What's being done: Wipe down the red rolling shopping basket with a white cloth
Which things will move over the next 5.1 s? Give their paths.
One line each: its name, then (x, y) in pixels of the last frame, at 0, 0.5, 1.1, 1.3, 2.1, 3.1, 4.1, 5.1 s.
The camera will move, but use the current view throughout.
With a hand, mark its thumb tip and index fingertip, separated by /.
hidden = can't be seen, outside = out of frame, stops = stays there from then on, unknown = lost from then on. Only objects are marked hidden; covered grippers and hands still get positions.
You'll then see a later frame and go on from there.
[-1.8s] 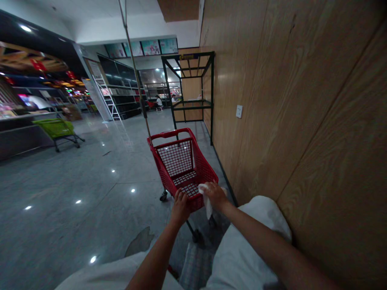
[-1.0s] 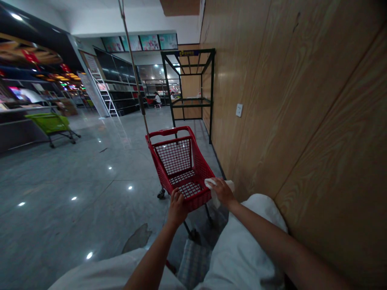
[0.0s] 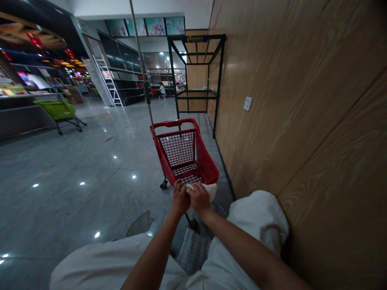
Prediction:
white cloth: (207, 190) (202, 191) (211, 184) (194, 187) (194, 195) (213, 178) (195, 188) (222, 179)
right hand: (189, 191)/(186, 188) (197, 189)/(193, 185) (209, 183)/(204, 179) (192, 191)/(188, 187) (195, 194)/(189, 189) (213, 181)/(206, 174) (197, 195)/(187, 187) (219, 180)/(210, 176)

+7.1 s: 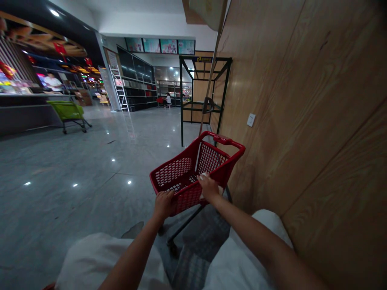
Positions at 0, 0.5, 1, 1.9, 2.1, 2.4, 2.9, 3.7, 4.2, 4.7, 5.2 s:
red rolling shopping basket: (195, 176) (194, 174) (194, 172) (198, 161) (199, 161) stops
white cloth: (206, 180) (235, 161) (207, 184) (207, 163) (204, 165) (191, 175) (189, 172) (184, 175) (213, 160) (206, 166) (197, 174)
left hand: (175, 200)/(174, 198) (173, 198)/(172, 197) (169, 200)/(169, 199) (171, 181)/(168, 179) (176, 180)/(174, 176) (179, 183)/(178, 175) (178, 182)/(176, 176) (179, 181)/(178, 175) (178, 182)/(177, 175) (177, 184)/(176, 177) (181, 184)/(180, 177)
right hand: (203, 185)/(196, 177) (234, 162)/(226, 159) (208, 180)/(198, 175) (206, 164)/(200, 160) (200, 165)/(195, 162) (185, 176)/(179, 172) (188, 177)/(181, 171) (184, 181)/(176, 177) (211, 163)/(206, 157) (206, 165)/(201, 160) (189, 177)/(184, 173)

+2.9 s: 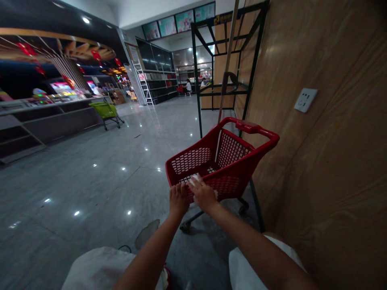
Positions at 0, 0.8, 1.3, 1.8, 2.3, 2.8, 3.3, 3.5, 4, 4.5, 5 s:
white cloth: (198, 182) (192, 186) (232, 167) (222, 174) (209, 185) (242, 161) (213, 188) (245, 165) (200, 193) (226, 182) (228, 176)
left hand: (185, 192)/(184, 184) (187, 191)/(186, 183) (186, 193)/(185, 183) (184, 195)/(183, 186) (189, 196)/(187, 187) (188, 197)/(188, 187) (185, 199)/(185, 189) (186, 199)/(185, 190) (185, 199)/(185, 192) (185, 200)/(184, 191) (182, 202)/(179, 195)
right hand: (197, 189)/(188, 180) (191, 194)/(181, 188) (229, 171)/(222, 161) (222, 173)/(215, 166) (198, 189)/(192, 183) (240, 166)/(234, 157) (209, 185)/(201, 178) (244, 169)/(237, 160) (191, 198)/(184, 192) (217, 181)/(210, 174) (230, 176)/(222, 168)

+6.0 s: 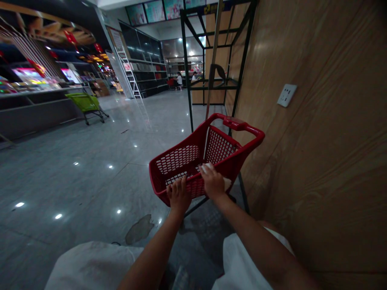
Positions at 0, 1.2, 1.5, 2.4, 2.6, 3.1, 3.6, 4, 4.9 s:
white cloth: (214, 175) (231, 158) (219, 172) (191, 181) (199, 179) (197, 179) (221, 164) (189, 183) (178, 182)
left hand: (186, 189)/(185, 177) (182, 192)/(182, 181) (184, 191)/(183, 180) (184, 190)/(182, 181) (183, 192)/(181, 182) (184, 191)/(182, 181) (181, 193)/(180, 182) (182, 193)/(181, 182) (177, 192)/(175, 181)
right hand: (207, 175)/(199, 167) (232, 161)/(225, 152) (211, 172)/(204, 165) (188, 189)/(181, 182) (200, 181)/(191, 174) (195, 184)/(186, 177) (225, 166)/(218, 155) (184, 190)/(176, 183) (178, 194)/(167, 185)

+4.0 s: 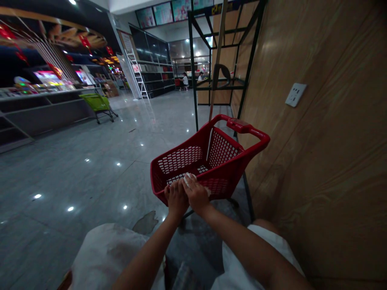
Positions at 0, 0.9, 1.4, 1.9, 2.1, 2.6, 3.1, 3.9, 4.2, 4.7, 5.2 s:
white cloth: (192, 181) (182, 180) (214, 166) (203, 179) (217, 164) (194, 185) (193, 181) (199, 181) (192, 183) (210, 183) (210, 175)
left hand: (186, 190)/(185, 180) (181, 190)/(180, 179) (179, 188)/(178, 179) (178, 188)/(178, 182) (178, 188)/(178, 182) (177, 188)/(176, 183) (179, 191)/(178, 184) (180, 191)/(178, 184) (178, 190)/(177, 184) (180, 193)/(179, 186) (180, 193)/(179, 186)
right hand: (187, 188)/(180, 180) (182, 192)/(171, 182) (213, 172)/(205, 162) (205, 174)/(196, 166) (220, 166)/(214, 157) (194, 183)/(185, 177) (192, 185)/(183, 177) (192, 184)/(184, 176) (187, 188)/(180, 181) (198, 180)/(189, 171) (213, 174)/(208, 168)

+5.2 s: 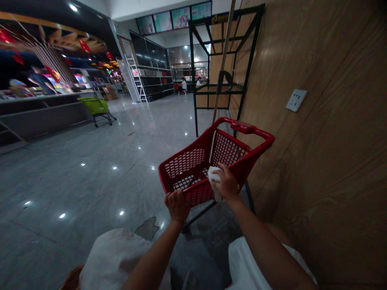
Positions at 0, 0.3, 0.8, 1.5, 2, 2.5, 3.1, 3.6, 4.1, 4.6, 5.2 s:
red rolling shopping basket: (210, 164) (210, 164) (210, 164) (210, 164) (209, 166) (209, 167) (206, 171) (200, 186) (200, 188) (199, 187) (196, 188)
white cloth: (215, 179) (209, 184) (207, 187) (193, 192) (222, 172) (205, 188) (226, 185) (228, 199) (207, 205) (274, 182) (263, 190)
left hand: (184, 198)/(183, 190) (185, 198)/(183, 190) (184, 199)/(183, 191) (183, 199)/(181, 191) (185, 200)/(182, 191) (184, 200)/(183, 192) (189, 207)/(188, 197) (173, 220)/(174, 211) (171, 221)/(170, 212) (171, 221)/(170, 213) (165, 225)/(164, 217)
right hand: (218, 178)/(213, 172) (209, 182)/(201, 174) (208, 183)/(201, 178) (184, 198)/(177, 192) (221, 176)/(213, 168) (198, 191)/(191, 185) (220, 184)/(211, 176) (225, 192)/(215, 185) (199, 206)/(190, 195) (256, 173)/(247, 166) (241, 187)/(232, 181)

